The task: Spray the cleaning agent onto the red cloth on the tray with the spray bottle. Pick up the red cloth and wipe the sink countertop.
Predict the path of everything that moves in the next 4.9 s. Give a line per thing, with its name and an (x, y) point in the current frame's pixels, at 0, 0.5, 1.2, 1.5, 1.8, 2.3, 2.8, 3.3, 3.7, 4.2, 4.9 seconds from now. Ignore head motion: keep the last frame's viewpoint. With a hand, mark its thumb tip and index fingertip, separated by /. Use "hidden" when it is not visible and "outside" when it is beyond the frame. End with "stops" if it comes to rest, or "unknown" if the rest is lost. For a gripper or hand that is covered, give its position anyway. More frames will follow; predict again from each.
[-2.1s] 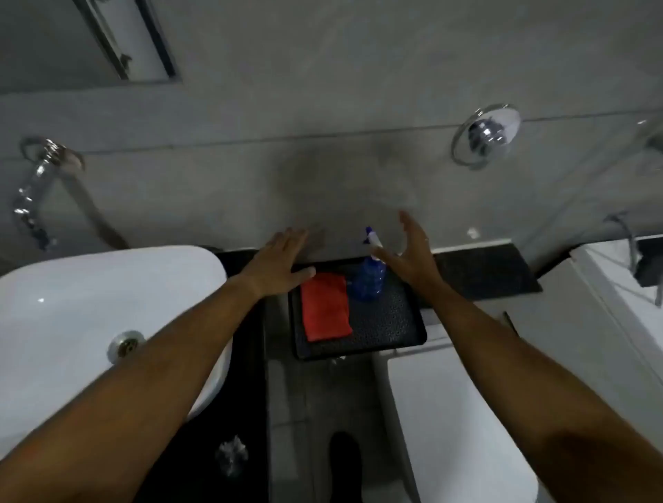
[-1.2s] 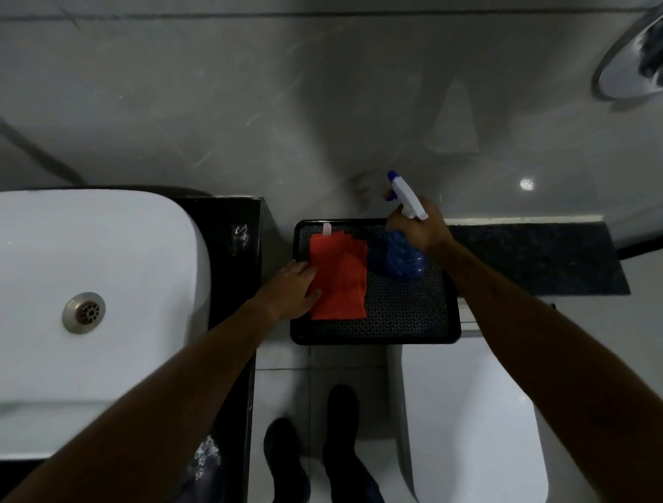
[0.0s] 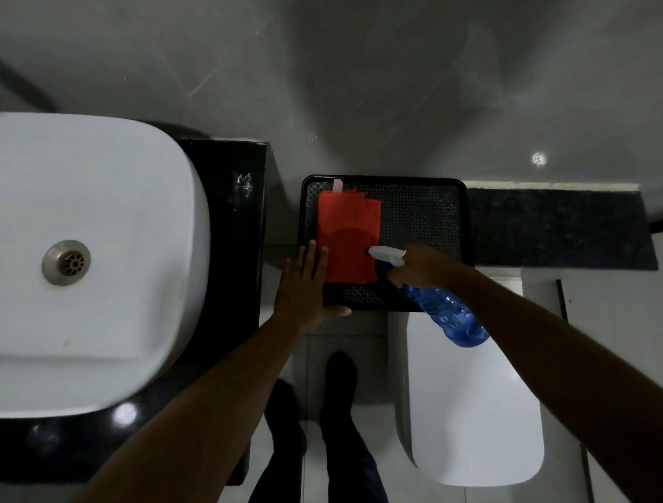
blue spray bottle: (435, 301) (442, 293) (447, 307) (444, 305) (442, 294) (451, 227) (430, 227) (444, 220) stops
red cloth: (348, 236) (348, 236) (348, 236) (348, 236) (348, 236) (348, 236) (348, 236) (348, 236) (346, 233) (350, 234) (236, 183)
left hand: (352, 312)/(321, 246) (353, 312)/(319, 244) (353, 313)/(320, 241) (353, 313)/(320, 241) (352, 313)/(320, 241) (352, 313)/(325, 239) (352, 313)/(330, 240) (349, 312)/(329, 240) (352, 307)/(327, 238) (343, 287)/(320, 227) (229, 268)/(169, 210)
right hand: (394, 281)/(382, 278) (399, 266)/(407, 256) (402, 283)/(404, 277) (401, 280)/(407, 273) (401, 262)/(410, 254) (454, 189)/(448, 162) (440, 195)/(462, 173) (363, 247)/(376, 237) (358, 243)/(377, 233) (352, 225)/(352, 215) (229, 226)/(225, 205)

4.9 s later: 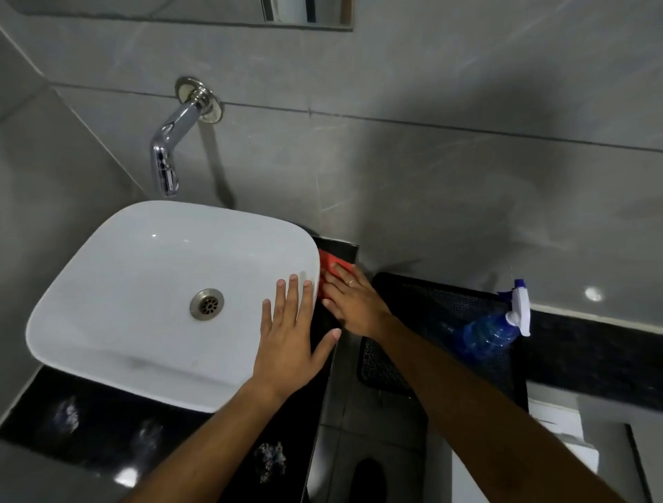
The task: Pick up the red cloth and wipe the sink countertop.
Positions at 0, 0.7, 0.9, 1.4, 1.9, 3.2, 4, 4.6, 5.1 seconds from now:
red cloth: (334, 270) (330, 247) (335, 255) (323, 334) (268, 463) (260, 483) (341, 278) (330, 326) (262, 477)
left hand: (334, 328)/(305, 281) (335, 323)/(308, 279) (338, 324)/(310, 279) (299, 373)/(295, 318) (250, 383)/(254, 326) (257, 379)/(261, 329) (259, 379)/(262, 329) (260, 378)/(262, 327) (258, 384)/(265, 330)
right hand: (326, 300)/(323, 284) (328, 270)/(323, 248) (325, 284)/(316, 263) (312, 376)/(306, 349) outside/(258, 478) outside/(239, 479) (332, 283)/(350, 264) (315, 346)/(326, 320) (241, 495)/(242, 446)

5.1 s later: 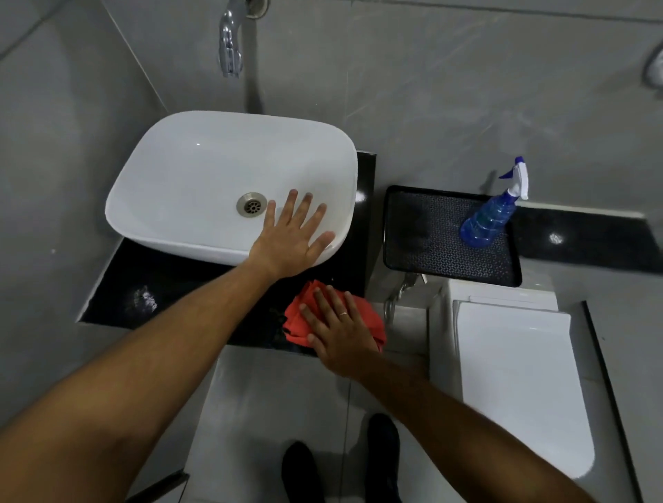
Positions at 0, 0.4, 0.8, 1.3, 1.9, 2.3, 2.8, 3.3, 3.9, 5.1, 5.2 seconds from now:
red cloth: (329, 316) (329, 324) (327, 323) (326, 323) (266, 310) (275, 317) (272, 317) (205, 309) (134, 282) (137, 303) (136, 303)
left hand: (328, 233)/(320, 203) (321, 229)/(313, 200) (367, 313)/(359, 292) (360, 330)/(353, 293) (277, 300)/(268, 279) (283, 328)/(304, 302) (284, 314)/(291, 285) (216, 303)/(218, 275) (140, 273)/(139, 254) (129, 309)/(102, 304) (130, 307)/(99, 308)
right hand: (312, 336)/(306, 303) (355, 263)/(355, 254) (315, 215)/(306, 181) (310, 224)/(302, 187) (308, 222)/(301, 188) (308, 221)/(297, 192) (235, 248)/(215, 211) (199, 267)/(181, 228) stops

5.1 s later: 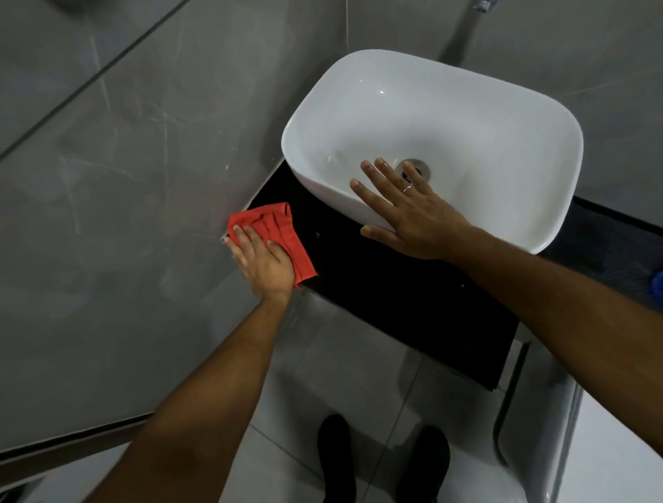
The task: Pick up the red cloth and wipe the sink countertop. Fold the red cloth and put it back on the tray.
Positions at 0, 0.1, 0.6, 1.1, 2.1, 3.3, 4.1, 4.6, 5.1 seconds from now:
red cloth: (273, 241) (273, 240) (339, 278) (436, 327) (452, 334) (611, 258) outside outside (608, 250)
left hand: (269, 245)/(246, 231) (270, 243)/(243, 234) (358, 284)/(338, 261) (459, 342)/(439, 308) (513, 224)/(520, 188) (516, 234)/(511, 193) outside outside (609, 223)/(595, 202)
right hand: (363, 226)/(356, 180) (363, 228)/(355, 180) (364, 229)/(357, 181) (368, 227)/(364, 177) (416, 366)/(423, 316) (633, 253)/(642, 236) outside outside (635, 243)/(647, 226)

